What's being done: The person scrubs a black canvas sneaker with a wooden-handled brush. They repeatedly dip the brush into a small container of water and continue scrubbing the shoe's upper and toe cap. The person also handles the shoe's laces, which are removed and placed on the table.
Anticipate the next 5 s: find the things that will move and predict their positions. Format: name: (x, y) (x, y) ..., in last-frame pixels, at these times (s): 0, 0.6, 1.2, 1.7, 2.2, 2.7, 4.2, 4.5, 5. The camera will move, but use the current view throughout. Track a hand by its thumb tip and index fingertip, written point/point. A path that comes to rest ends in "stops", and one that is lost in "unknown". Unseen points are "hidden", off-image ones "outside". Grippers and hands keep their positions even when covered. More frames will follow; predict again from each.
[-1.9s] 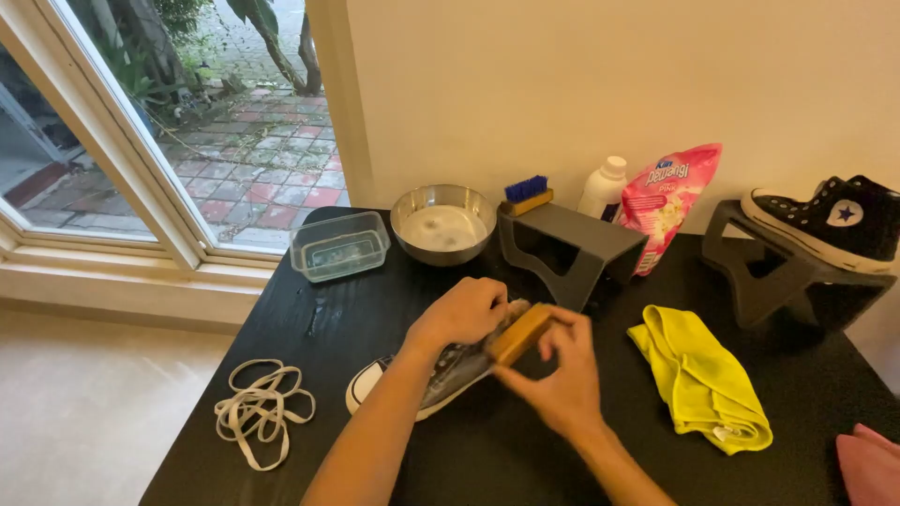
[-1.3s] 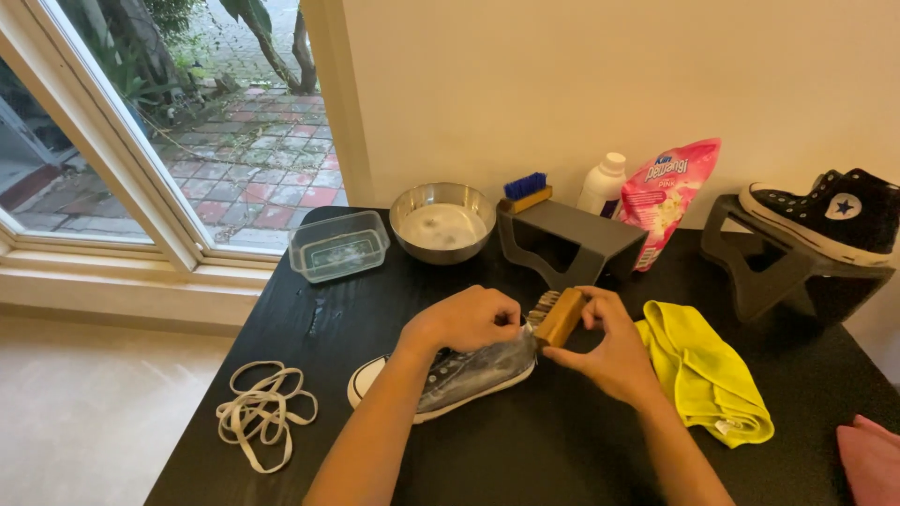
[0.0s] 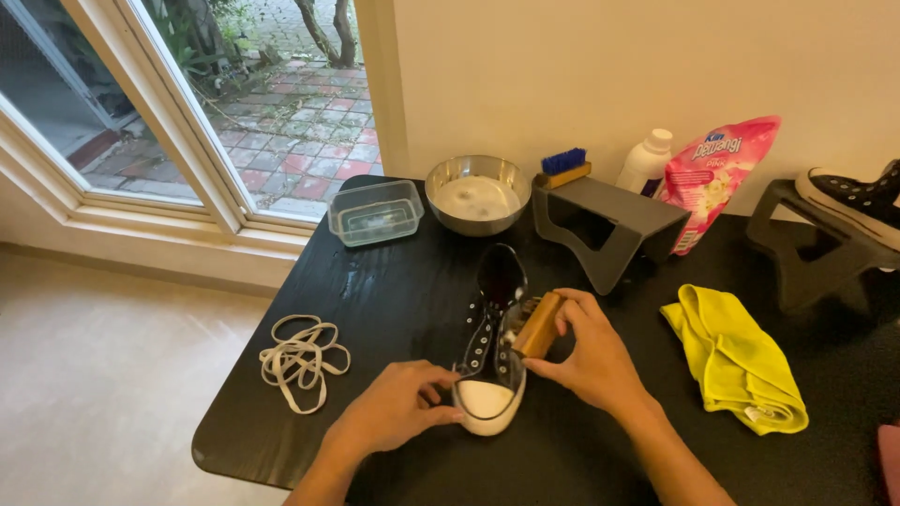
black canvas high-top sneaker: (492, 344) (483, 331) (485, 376) (488, 384) (486, 380) (466, 365) (483, 337) stops
wooden scrub brush with pale bristles: (536, 325) (524, 323) (538, 361) (549, 350) (535, 344) (519, 337) (550, 315) (541, 316) (559, 306)
left hand: (464, 415)/(461, 380) (471, 381)/(490, 362) (475, 336)/(461, 343) (489, 359)/(489, 363) (483, 348)/(480, 358) (454, 336)/(451, 344) (471, 347)/(459, 317) (465, 343)/(468, 345) (459, 346)/(462, 348)
right hand: (528, 365)/(566, 338) (523, 364)/(553, 329) (529, 403)/(574, 377) (532, 385)/(577, 363) (517, 386)/(565, 362) (511, 373)/(552, 344) (535, 343)/(580, 335) (524, 346)/(552, 324) (544, 341)/(569, 296)

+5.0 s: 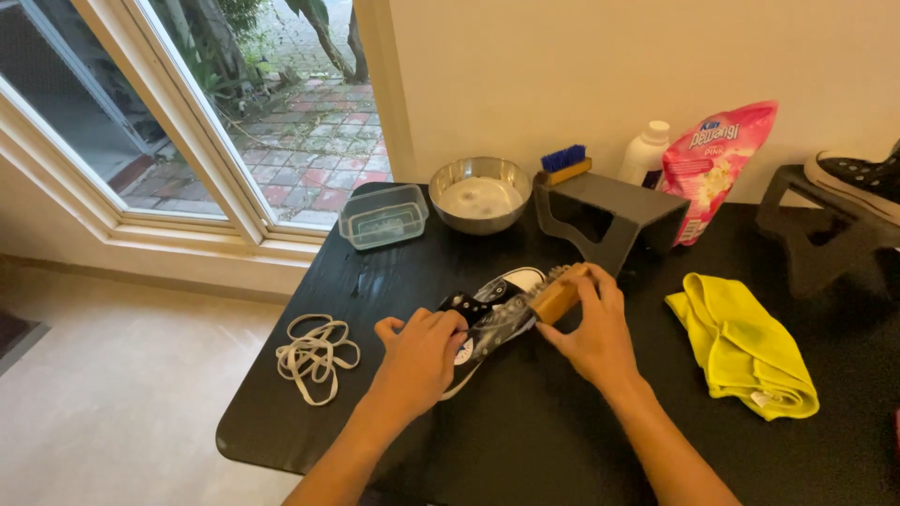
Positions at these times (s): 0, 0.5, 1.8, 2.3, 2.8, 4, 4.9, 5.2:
black canvas high-top sneaker: (481, 323) (477, 330) (468, 329) (460, 326) (457, 328) (466, 330) (454, 332) (462, 324)
wooden scrub brush with pale bristles: (557, 294) (517, 335) (499, 331) (465, 353) (474, 342) (500, 332) (500, 326) (502, 322)
left hand: (459, 333)/(461, 336) (450, 333)/(463, 343) (448, 318)/(459, 327) (436, 322)/(445, 332) (431, 319)/(442, 326) (440, 327)/(452, 336) (431, 399)/(395, 315) (448, 391)/(411, 314)
right hand: (543, 329)/(566, 284) (508, 374)/(516, 319) (491, 374)/(520, 355) (457, 397)/(494, 380) (466, 385)/(503, 370) (484, 373)/(526, 353) (489, 364)/(532, 348) (493, 362)/(533, 348)

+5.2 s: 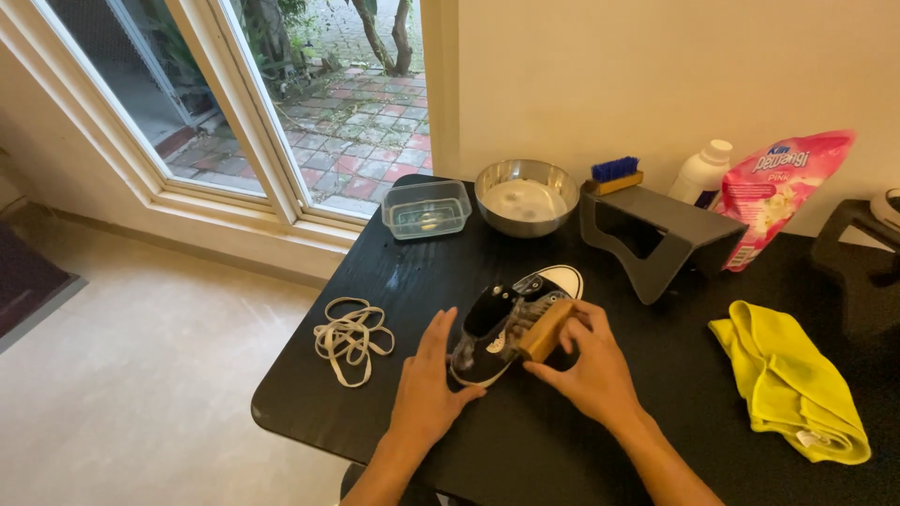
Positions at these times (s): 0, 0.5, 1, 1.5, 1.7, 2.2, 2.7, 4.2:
black canvas high-top sneaker: (502, 326) (520, 323) (513, 328) (510, 329) (509, 329) (515, 324) stops
wooden scrub brush with pale bristles: (543, 329) (556, 330) (546, 326) (529, 345) (532, 337) (524, 351) (544, 340) (503, 368)
left hand: (481, 392)/(452, 311) (504, 322)/(493, 338) (501, 316)/(494, 331) (493, 318)/(489, 333) (495, 318)/(490, 333) (500, 319)/(499, 333) (522, 311)/(511, 322) (531, 319)/(522, 284)
right hand: (529, 368)/(572, 359) (543, 369)/(589, 359) (533, 365)/(584, 365) (525, 391)/(576, 383) (519, 380)/(572, 381) (510, 394)/(568, 390) (524, 375)/(581, 382) (488, 412)/(539, 405)

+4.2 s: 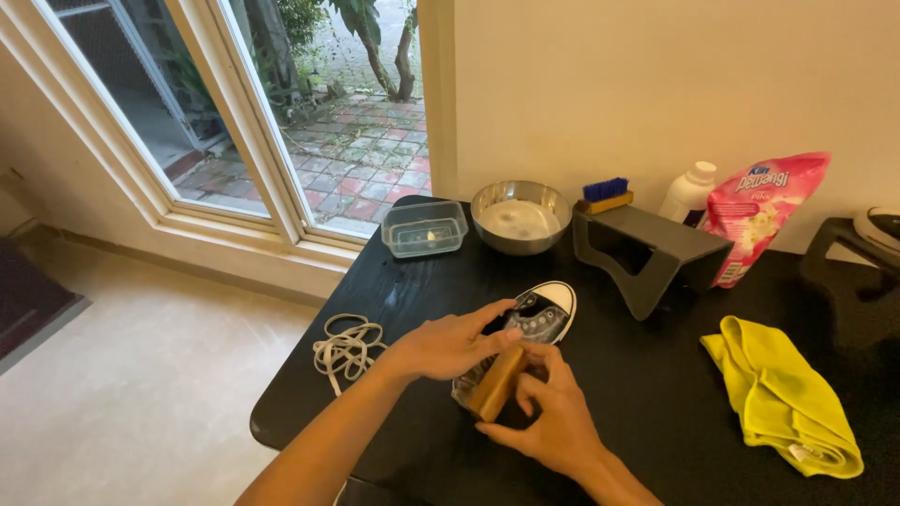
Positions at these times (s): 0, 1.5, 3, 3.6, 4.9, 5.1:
black canvas high-top sneaker: (509, 343) (511, 351) (512, 350) (507, 349) (531, 333) (531, 334)
wooden scrub brush with pale bristles: (496, 381) (524, 371) (537, 357) (573, 342) (547, 357) (528, 377)
left hand: (519, 331)/(514, 299) (513, 330)/(498, 347) (509, 338)/(503, 351) (485, 398)/(485, 345) (525, 332)/(508, 353) (525, 332)/(506, 353)
right hand: (482, 425)/(532, 418) (515, 414)/(560, 401) (522, 396)/(568, 386) (554, 373)/(596, 373) (537, 398)/(578, 384) (520, 424)/(563, 401)

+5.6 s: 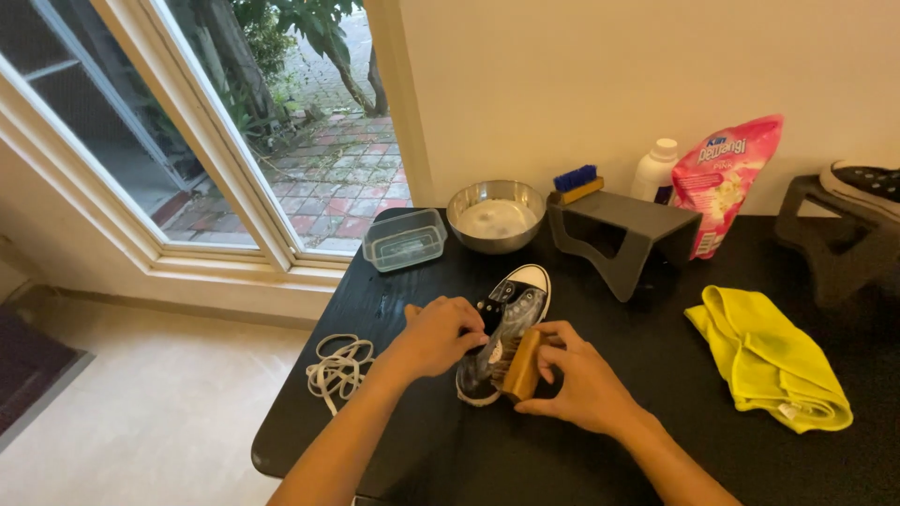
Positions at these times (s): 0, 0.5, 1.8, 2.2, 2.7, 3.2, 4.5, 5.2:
black canvas high-top sneaker: (499, 335) (496, 338) (503, 333) (504, 335) (497, 334) (494, 338) (483, 354) (479, 359)
wooden scrub brush with pale bristles: (520, 364) (517, 363) (512, 369) (533, 343) (495, 376) (505, 378) (505, 374) (559, 322)
left hand: (485, 333)/(479, 348) (508, 311)/(487, 338) (499, 313)/(485, 333) (502, 311)/(492, 330) (481, 329)/(471, 347) (475, 328)/(464, 344) (465, 353)/(449, 368) (460, 363)/(455, 373)
right hand: (517, 411)/(555, 387) (516, 408)/(553, 383) (499, 409)/(542, 384) (517, 378)/(562, 377) (488, 416)/(530, 403) (498, 422)/(536, 398) (497, 417)/(540, 397) (545, 352)/(582, 349)

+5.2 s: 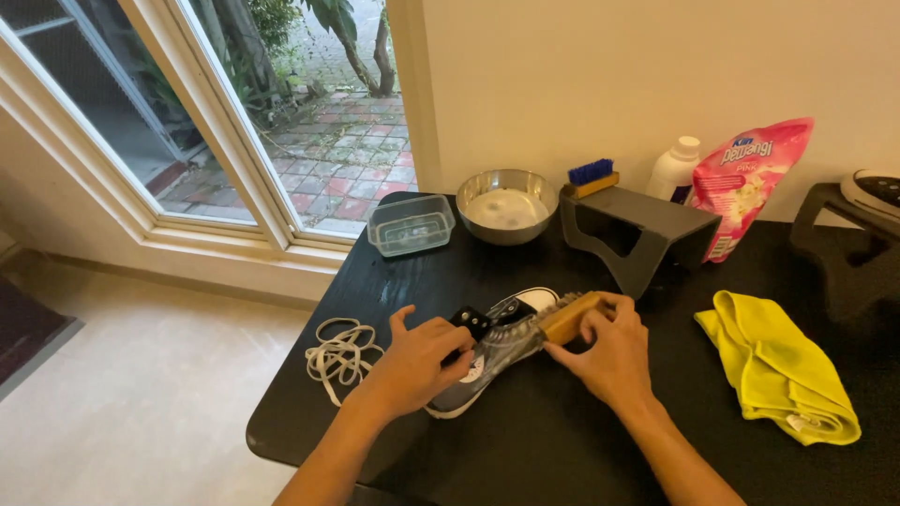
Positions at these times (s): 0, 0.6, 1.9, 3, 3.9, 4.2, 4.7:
wooden scrub brush with pale bristles: (568, 318) (521, 357) (532, 336) (501, 335) (520, 324) (514, 347) (524, 328)
right hand: (552, 347)/(591, 346) (516, 402)/(560, 387) (525, 374)/(563, 363) (506, 356)/(551, 350) (518, 355)/(561, 340) (517, 387)/(554, 363) (511, 369)/(552, 356)

